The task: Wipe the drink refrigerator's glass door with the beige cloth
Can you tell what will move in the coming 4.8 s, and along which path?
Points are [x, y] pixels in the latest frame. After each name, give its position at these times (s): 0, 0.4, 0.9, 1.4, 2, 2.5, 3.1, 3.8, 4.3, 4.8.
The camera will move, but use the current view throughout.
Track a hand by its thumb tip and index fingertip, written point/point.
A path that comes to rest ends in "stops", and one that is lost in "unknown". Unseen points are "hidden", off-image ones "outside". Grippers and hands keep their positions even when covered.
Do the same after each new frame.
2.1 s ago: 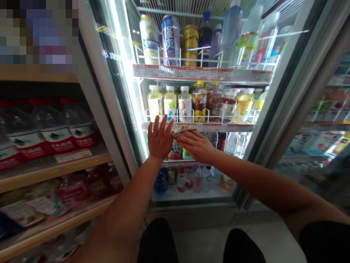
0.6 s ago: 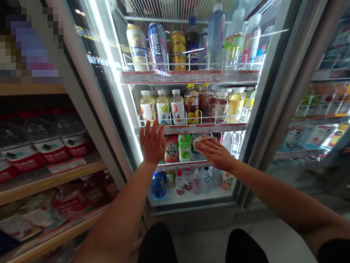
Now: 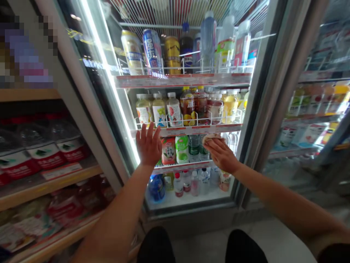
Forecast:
beige cloth: [211, 140] [221, 138] [223, 123] [187, 131] [163, 123] [171, 137] [173, 147] [161, 122] [149, 113] [157, 92]
left hand: [159, 140]/[160, 126] [159, 140]/[160, 126] [159, 140]/[160, 127] [158, 140]/[160, 127] [159, 143]/[151, 129] [163, 142]/[164, 135] [173, 153]/[174, 143] [163, 132]/[162, 117] [154, 122]/[153, 106] [161, 106]/[159, 86]
right hand: [213, 151]/[203, 143] [218, 146]/[213, 136] [219, 135]/[213, 124] [191, 143]/[177, 136] [163, 140]/[151, 125] [194, 143]/[186, 133] [214, 135]/[212, 123] [214, 136]/[211, 123] [221, 103]/[221, 83] [222, 104]/[222, 84]

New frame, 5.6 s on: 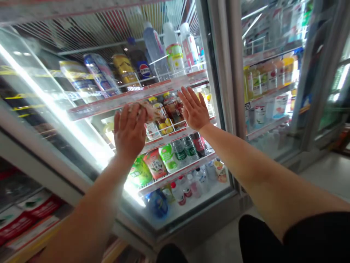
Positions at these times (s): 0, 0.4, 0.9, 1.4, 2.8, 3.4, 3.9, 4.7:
beige cloth: [140, 113] [135, 115] [123, 104] [124, 89] [135, 130] [113, 138] [127, 159] [128, 146]
left hand: [145, 126]/[147, 110] [137, 123]/[144, 109] [130, 115]/[131, 100] [130, 101]/[131, 86] [135, 138]/[141, 122] [121, 151]/[122, 136] [131, 169]/[135, 157] [133, 157]/[135, 143]

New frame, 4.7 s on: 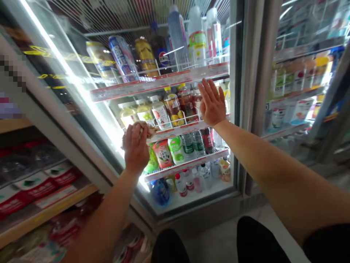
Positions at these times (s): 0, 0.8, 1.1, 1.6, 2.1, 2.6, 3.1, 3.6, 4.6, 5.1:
beige cloth: [142, 131] [157, 139] [171, 148] [161, 136] [152, 121] [157, 130] [157, 138] [159, 135] [150, 107] [145, 112]
left hand: [145, 143]/[149, 129] [156, 147]/[165, 136] [166, 155]/[178, 148] [159, 142]/[169, 132] [152, 134]/[157, 119] [148, 149]/[132, 133] [135, 142]/[124, 127] [135, 142]/[125, 128] [135, 143]/[125, 128] [134, 143]/[123, 129]
right hand: [204, 101]/[198, 80] [203, 102]/[197, 82] [204, 101]/[197, 84] [203, 103]/[197, 83] [200, 107]/[200, 85] [159, 149]/[148, 141] [158, 144]/[149, 144] [162, 148]/[150, 145] [151, 122]/[133, 116] [145, 123]/[126, 117]

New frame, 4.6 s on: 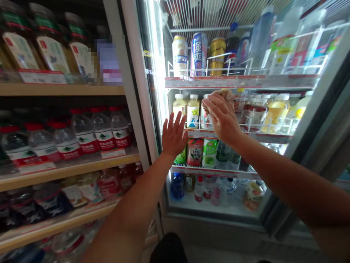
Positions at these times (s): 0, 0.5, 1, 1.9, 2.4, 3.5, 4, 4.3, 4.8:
beige cloth: [220, 102] [213, 106] [226, 95] [218, 106] [211, 107] [207, 102] [221, 80] [212, 94] [223, 88]
right hand: [212, 117]/[201, 106] [207, 116]/[195, 105] [212, 108]/[203, 95] [210, 117]/[200, 104] [205, 118]/[191, 108] [204, 109]/[190, 101] [207, 98]/[197, 82] [202, 105]/[192, 95] [210, 103]/[201, 89]

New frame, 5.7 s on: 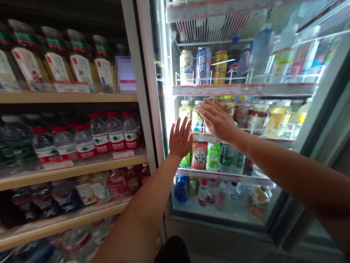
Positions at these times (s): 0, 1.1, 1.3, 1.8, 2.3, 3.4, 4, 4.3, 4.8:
beige cloth: [212, 108] [209, 104] [225, 86] [232, 93] [216, 107] [226, 107] [225, 97] [217, 110] [238, 96]
right hand: [206, 113]/[194, 106] [203, 108]/[192, 98] [213, 98]/[204, 87] [221, 102]/[213, 90] [211, 111]/[199, 101] [218, 115]/[207, 107] [219, 107]/[209, 94] [212, 116]/[198, 108] [227, 109]/[218, 95]

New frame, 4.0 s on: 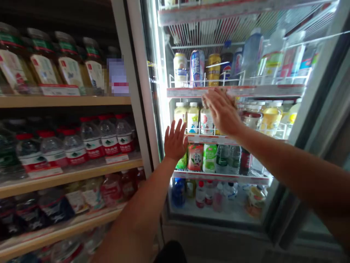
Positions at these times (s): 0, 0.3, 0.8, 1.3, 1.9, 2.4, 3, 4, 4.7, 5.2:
beige cloth: [219, 99] [211, 111] [231, 98] [233, 109] [214, 137] [211, 106] [231, 108] [226, 144] [222, 148] [234, 165]
left hand: [186, 136]/[186, 122] [186, 136]/[185, 122] [186, 136]/[185, 122] [186, 135]/[185, 122] [213, 148]/[215, 131] [205, 116]/[213, 104] [228, 122]/[238, 109] [217, 147]/[234, 145] [219, 157]/[229, 151] [226, 170]/[236, 168]
right hand: [213, 108]/[203, 95] [207, 117]/[193, 109] [221, 110]/[212, 96] [226, 115]/[218, 102] [212, 138]/[215, 114] [242, 140]/[244, 128] [244, 141]/[245, 129] stops

